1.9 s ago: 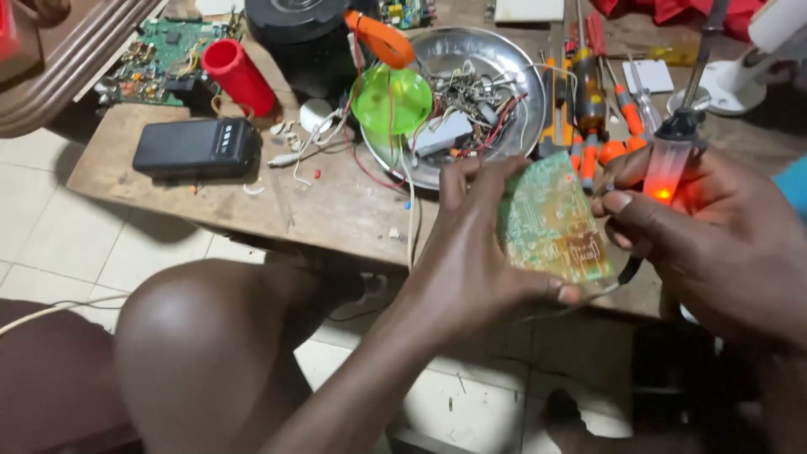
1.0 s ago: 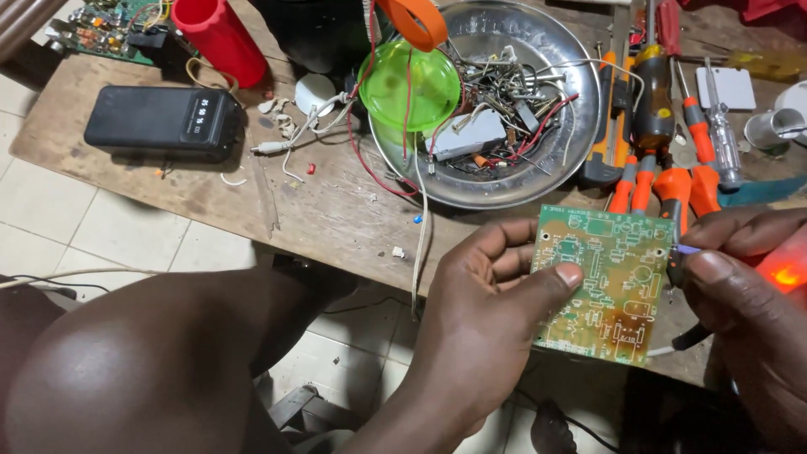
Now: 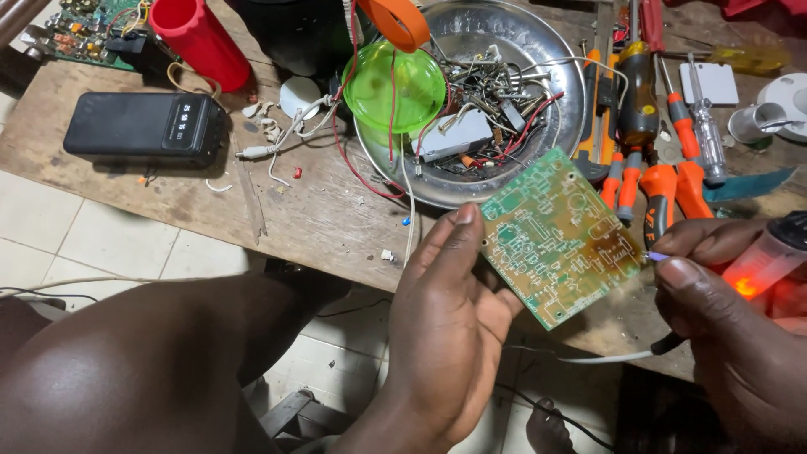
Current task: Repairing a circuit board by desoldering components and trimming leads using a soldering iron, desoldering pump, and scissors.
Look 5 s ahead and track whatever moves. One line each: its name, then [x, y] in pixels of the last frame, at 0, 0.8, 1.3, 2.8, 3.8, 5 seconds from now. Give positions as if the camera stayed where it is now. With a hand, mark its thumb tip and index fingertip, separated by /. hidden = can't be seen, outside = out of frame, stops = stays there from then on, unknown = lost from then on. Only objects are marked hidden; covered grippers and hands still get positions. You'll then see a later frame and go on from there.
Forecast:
green circuit board: [559, 238] [575, 245] [589, 272] [598, 269] [605, 271] [591, 242]
soldering iron with glowing handle: [782, 242] [803, 232] outside [744, 265] [765, 265] [797, 268]
small purple electronic component: [657, 256] [668, 247] [680, 243] [611, 267] [623, 264] [641, 267]
left hand: [475, 217]/[481, 210] [491, 254]/[498, 213] [519, 263]/[519, 239] [542, 289]/[572, 234] [552, 300]/[572, 238] [534, 279]/[545, 206]
right hand: [677, 268]/[699, 263] [685, 257]/[713, 252] [695, 251]/[726, 250] [623, 272]/[653, 275] [635, 264]/[659, 273] [655, 260]/[685, 277]

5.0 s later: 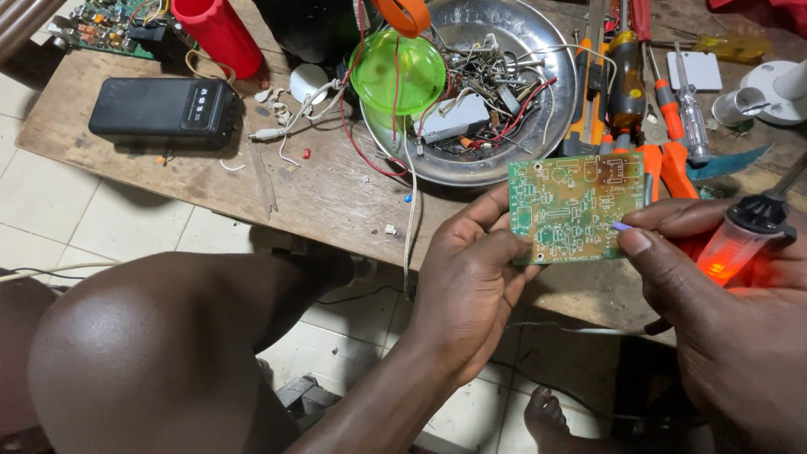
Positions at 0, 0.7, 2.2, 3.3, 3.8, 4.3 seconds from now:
soldering iron with glowing handle: [757, 219] [749, 219] [685, 233] [682, 238] [670, 245] [673, 246]
small purple electronic component: [622, 227] [617, 229] [573, 244] [567, 245] stops
left hand: [525, 241]/[536, 178] [528, 253]/[548, 177] [521, 216]/[547, 178] [536, 216]/[549, 179] [544, 225]/[550, 179] [554, 230]/[552, 175]
right hand: [634, 220]/[661, 234] [629, 225]/[662, 237] [587, 243]/[593, 241] [578, 241]/[590, 238] [574, 248]/[594, 238] [579, 249]/[598, 239]

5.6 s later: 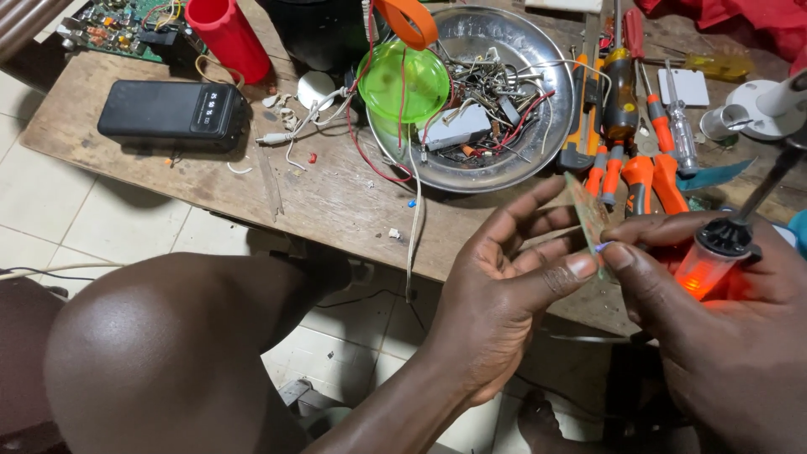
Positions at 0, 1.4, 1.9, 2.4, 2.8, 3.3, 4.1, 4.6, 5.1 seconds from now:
green circuit board: [589, 227] [578, 287] [574, 299] [563, 296] [560, 296] [553, 289] [561, 288] [561, 280] [554, 277]
soldering iron with glowing handle: [724, 240] [711, 221] [709, 219] [689, 224] [678, 225] [661, 228] [667, 224] outside outside
left hand: [588, 268]/[560, 183] [573, 236]/[533, 249] [584, 249]/[590, 233] [577, 244]/[580, 249] [571, 244]/[571, 234] [564, 238]/[560, 233] [567, 244]/[569, 233] [559, 231]/[559, 213] [552, 227]/[552, 209]
right hand: [615, 244]/[625, 239] [627, 261]/[625, 245] [628, 256]/[637, 238] [621, 258]/[628, 230] [612, 257]/[623, 231] [603, 253]/[617, 216] [607, 249]/[620, 214] [775, 290]/[782, 314] [759, 318]/[767, 304]

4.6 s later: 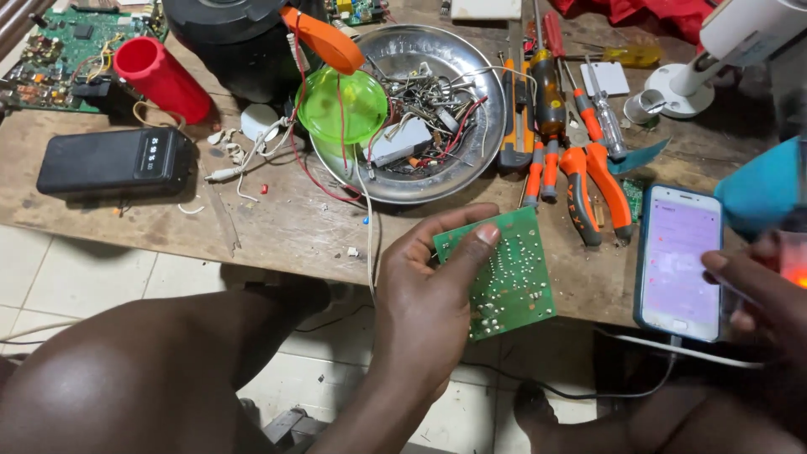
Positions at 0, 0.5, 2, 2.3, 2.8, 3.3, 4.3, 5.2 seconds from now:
green circuit board: [502, 275] [495, 273] [400, 183] [406, 182] [384, 208] [381, 258] [413, 259] [424, 252]
soldering iron with glowing handle: [794, 259] [775, 244] [622, 193] [621, 216] [634, 276] [613, 274] [597, 276] [597, 276]
left hand: [492, 229]/[493, 212] [484, 227]/[486, 209] [429, 140]/[433, 153] [429, 141]/[433, 154] [408, 155]/[413, 169] [392, 210]/[402, 222] [405, 226]/[416, 239] [414, 226]/[411, 241]
right hand: [710, 253]/[720, 275] [710, 280]/[716, 266] [635, 213]/[640, 180] [631, 234]/[630, 213] [665, 289]/[640, 287] [633, 283]/[629, 267] [611, 283]/[606, 275] [615, 289]/[610, 267]

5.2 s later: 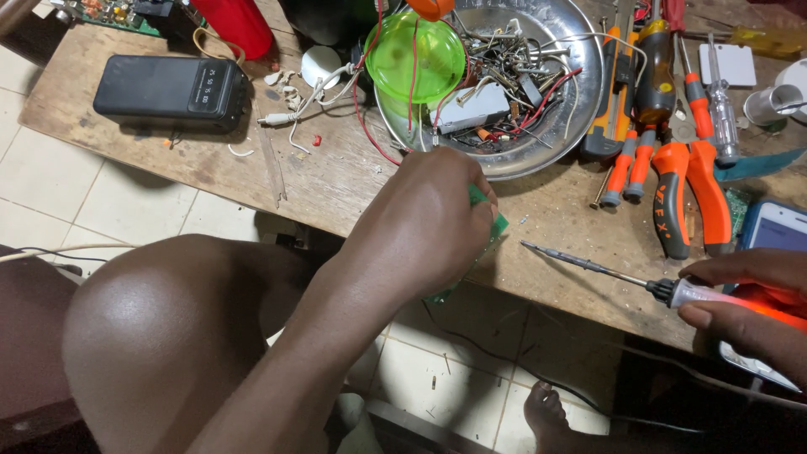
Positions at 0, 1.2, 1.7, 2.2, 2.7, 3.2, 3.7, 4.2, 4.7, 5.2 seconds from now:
green circuit board: [489, 236] [499, 235] [465, 298] [465, 306] [477, 290] [477, 289] [479, 280] [473, 275] [476, 286] [455, 305]
soldering iron with glowing handle: [668, 291] [662, 294] [662, 292] [660, 297] [658, 305] [642, 327] [636, 331] [635, 331] [636, 329] [633, 302]
left hand: [485, 205]/[476, 221] [477, 215]/[483, 236] [481, 223]/[492, 244] [481, 229]/[483, 247] [482, 219]/[477, 246] [479, 225]/[467, 241] [488, 224]/[494, 239] [480, 220]/[490, 243] [483, 225]/[490, 247] [475, 221]/[476, 228]
right hand: [689, 310]/[684, 284] [697, 345]/[669, 303] [674, 299]/[686, 343] [678, 301]/[679, 293] [680, 316]/[673, 302] [658, 339]/[634, 363] [658, 347]/[634, 349] [659, 342]/[628, 355] [647, 343]/[657, 404] [640, 307]/[694, 377]

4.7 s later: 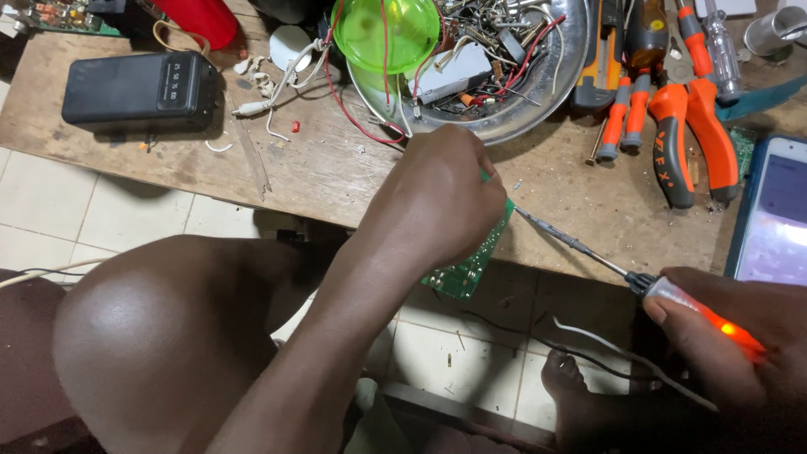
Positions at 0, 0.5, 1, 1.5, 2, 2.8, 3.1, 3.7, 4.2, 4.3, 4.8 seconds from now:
green circuit board: [473, 259] [455, 280] [453, 281] [453, 275] [458, 270] [450, 239] [471, 218] [480, 190] stops
soldering iron with glowing handle: [644, 285] [639, 257] [667, 262] [637, 300] [626, 306] [613, 310] [652, 310] [682, 259] [661, 263] stops
left hand: [474, 194]/[484, 217] [466, 192]/[469, 199] [463, 198]/[470, 200] [456, 197]/[468, 205] [469, 183]/[466, 211] [451, 161]/[440, 182] [481, 157]/[492, 171] [495, 112]/[501, 138] [495, 115]/[498, 140] [495, 116]/[500, 139] [492, 129]/[494, 151]
right hand: [657, 299]/[672, 360] [647, 262]/[709, 328] [686, 267]/[683, 267] [658, 301]/[687, 377] [645, 306]/[681, 396] [638, 315]/[586, 326] [689, 324]/[622, 318] [715, 273]/[653, 277] [691, 275]/[635, 282] [692, 277]/[638, 277] [671, 280]/[647, 265]

